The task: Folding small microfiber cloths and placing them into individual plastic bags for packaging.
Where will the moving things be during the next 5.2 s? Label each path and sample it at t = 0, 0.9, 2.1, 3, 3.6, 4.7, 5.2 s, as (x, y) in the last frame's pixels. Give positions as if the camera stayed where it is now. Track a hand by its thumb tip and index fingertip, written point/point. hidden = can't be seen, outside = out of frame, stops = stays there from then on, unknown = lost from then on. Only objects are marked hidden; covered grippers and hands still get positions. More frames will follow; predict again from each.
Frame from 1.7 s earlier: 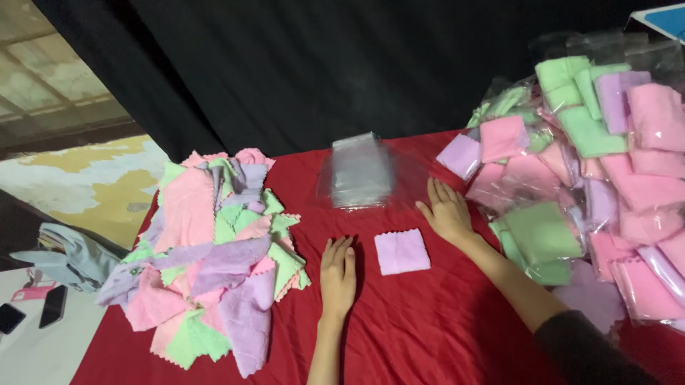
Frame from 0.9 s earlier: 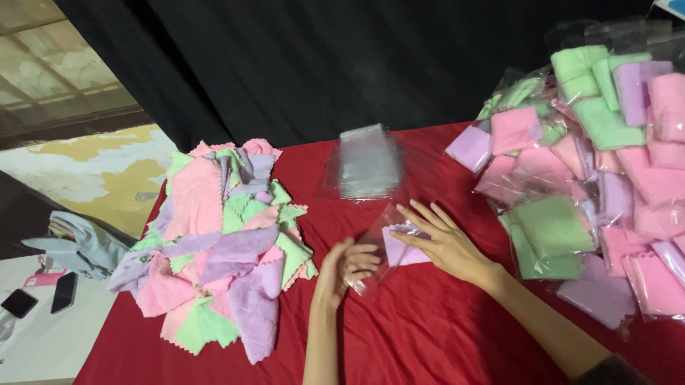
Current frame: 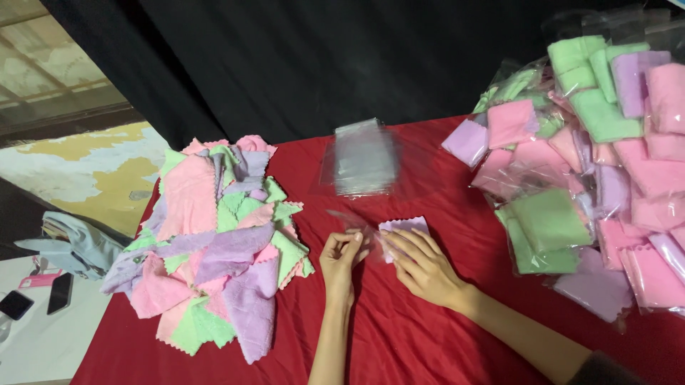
folded lilac cloth: (405, 232) (405, 232) (413, 236) (394, 256) (408, 248) (351, 237) (371, 223)
clear plastic bag: (359, 233) (343, 227) (351, 224) (344, 224) (370, 229) (339, 230) (372, 226)
left hand: (359, 235)/(357, 237) (340, 235)/(345, 231) (349, 236)/(353, 235) (360, 237)/(355, 216) (403, 256)/(394, 226) (341, 240)/(346, 239) (384, 244)/(398, 235)
right hand: (392, 260)/(383, 250) (398, 259)/(388, 244) (413, 236)/(432, 222) (392, 256)/(385, 232) (406, 244)/(424, 222) (380, 286)/(362, 265) (383, 284)/(377, 253)

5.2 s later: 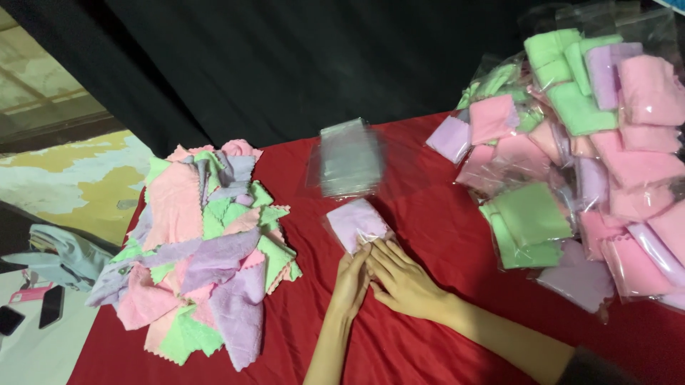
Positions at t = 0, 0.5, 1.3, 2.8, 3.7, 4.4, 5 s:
folded lilac cloth: (356, 225) (332, 236) (379, 234) (535, 191) stops
clear plastic bag: (359, 227) (335, 238) (382, 231) (532, 188) stops
pink and green two-sided cloth: (173, 203) (173, 203) (173, 203) (173, 203) (173, 203) (169, 197) (217, 205)
left hand: (371, 244)/(385, 235) (334, 237)/(342, 232) (354, 250)/(352, 229) (330, 252)/(323, 239) (252, 210)/(232, 207) (194, 213)/(183, 220) (261, 230)/(263, 206)
right hand: (373, 284)/(365, 254) (372, 278)/(356, 251) (409, 213)/(398, 210) (542, 166)/(544, 167) (446, 219)/(435, 194) (378, 280)/(363, 252) (379, 278)/(369, 239)

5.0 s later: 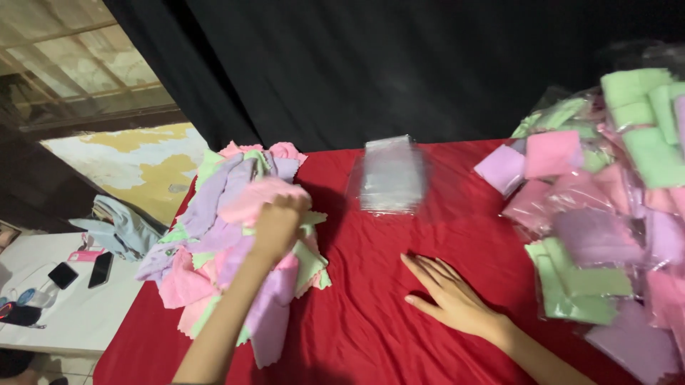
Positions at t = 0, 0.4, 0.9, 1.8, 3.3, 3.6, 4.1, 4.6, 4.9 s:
pink and green two-sided cloth: (260, 200) (389, 248) (428, 293) (427, 284) (455, 285) (459, 286) (451, 285) (450, 286) (430, 282)
left hand: (296, 230)/(302, 206) (405, 279)/(408, 270) (340, 292)/(345, 285) (350, 258)/(343, 254) (471, 276)/(452, 274) (466, 278)/(442, 251) (461, 310)/(430, 257) (392, 261)/(394, 248) (399, 265)/(400, 253)
right hand: (408, 298)/(404, 257) (418, 280)/(414, 271) (497, 281)/(490, 274) (484, 250)/(487, 243) (482, 250)/(485, 242) (477, 251)/(485, 243) (480, 252)/(505, 254) (472, 268)/(478, 258) (434, 265)/(438, 251)

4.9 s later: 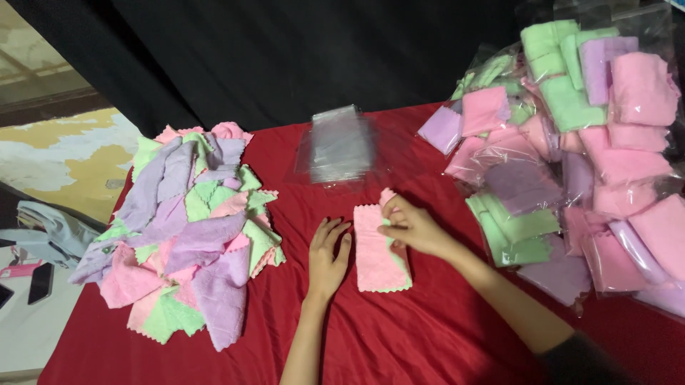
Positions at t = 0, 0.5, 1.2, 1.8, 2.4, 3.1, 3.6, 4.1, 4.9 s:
pink and green two-sided cloth: (381, 248) (378, 249) (378, 248) (379, 232) (373, 221) (349, 220) stops
clear plastic bag: (397, 153) (397, 153) (397, 153) (397, 153) (397, 153) (397, 153) (344, 194) (346, 248) (312, 208)
left hand: (349, 235)/(350, 224) (355, 238)/(351, 222) (362, 248)/(365, 227) (357, 259)/(366, 246) (361, 230)/(353, 242) (315, 216)/(319, 221) (288, 213)/(330, 209) (336, 236)/(355, 233) (312, 214)/(310, 213)
right hand: (384, 231)/(386, 217) (375, 251)/(363, 237) (411, 282)/(378, 263) (399, 228)/(391, 227) (386, 210)/(394, 213) (397, 178)/(407, 161) (374, 194)/(361, 174) (372, 229)/(346, 183) (349, 224)/(342, 185)

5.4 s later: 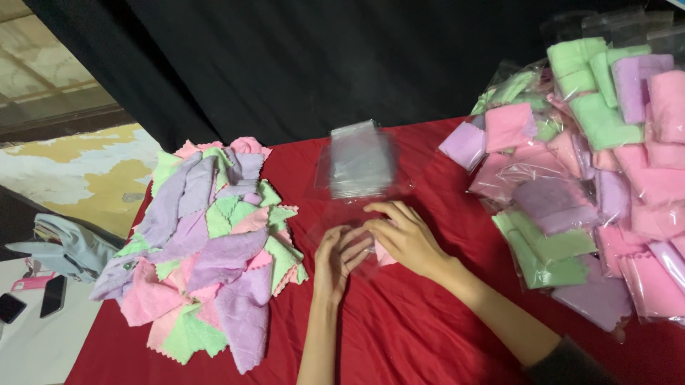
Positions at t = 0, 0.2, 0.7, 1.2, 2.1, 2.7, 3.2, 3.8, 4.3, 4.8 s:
pink and green two-sided cloth: (384, 252) (384, 252) (403, 245) (394, 219) (381, 226) (381, 222) (402, 235) (408, 239) (409, 239) (400, 249)
clear plastic bag: (345, 237) (342, 230) (330, 225) (328, 224) (328, 231) (337, 237) (355, 238) (360, 240) (363, 240) (356, 243)
left hand: (338, 231)/(349, 226) (339, 232)/(347, 224) (323, 231)/(329, 224) (318, 229)/(321, 219) (356, 240)/(347, 218) (365, 242)/(344, 217) (380, 247)/(363, 217) (389, 252)/(378, 222) (394, 253)/(386, 229) (381, 247)/(375, 219)
right hand: (374, 230)/(364, 226) (374, 236)/(363, 203) (402, 253)/(396, 226) (388, 231)/(400, 176) (376, 241)/(379, 185) (370, 233)/(386, 188) (398, 251)/(401, 206) (404, 256)/(419, 219) (410, 253)/(422, 224) (408, 252)/(407, 241)

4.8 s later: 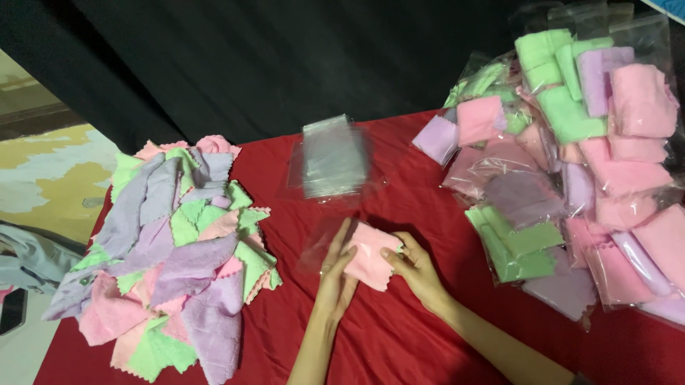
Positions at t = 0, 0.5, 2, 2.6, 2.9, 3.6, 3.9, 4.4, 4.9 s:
pink and green two-sided cloth: (371, 256) (369, 253) (337, 248) (339, 251) (342, 250) (354, 232) (377, 230) (390, 146) (419, 118)
clear plastic bag: (331, 246) (328, 245) (323, 242) (331, 247) (331, 242) (361, 234) (391, 229) (397, 136) (422, 110)
left hand: (356, 249)/(349, 219) (361, 250)/(348, 220) (335, 255)/(331, 253) (329, 249)/(338, 234) (335, 250)/(335, 247) (349, 247)/(361, 237) (371, 240)/(366, 219) (392, 150)/(369, 151) (409, 135)/(388, 130)
right hand: (384, 252)/(383, 240) (381, 260)/(389, 233) (376, 285)/(357, 270) (374, 285)/(358, 270) (370, 289)/(352, 265) (385, 262)/(371, 247) (417, 229)/(405, 223) (475, 198)/(472, 188) (417, 232)/(408, 219)

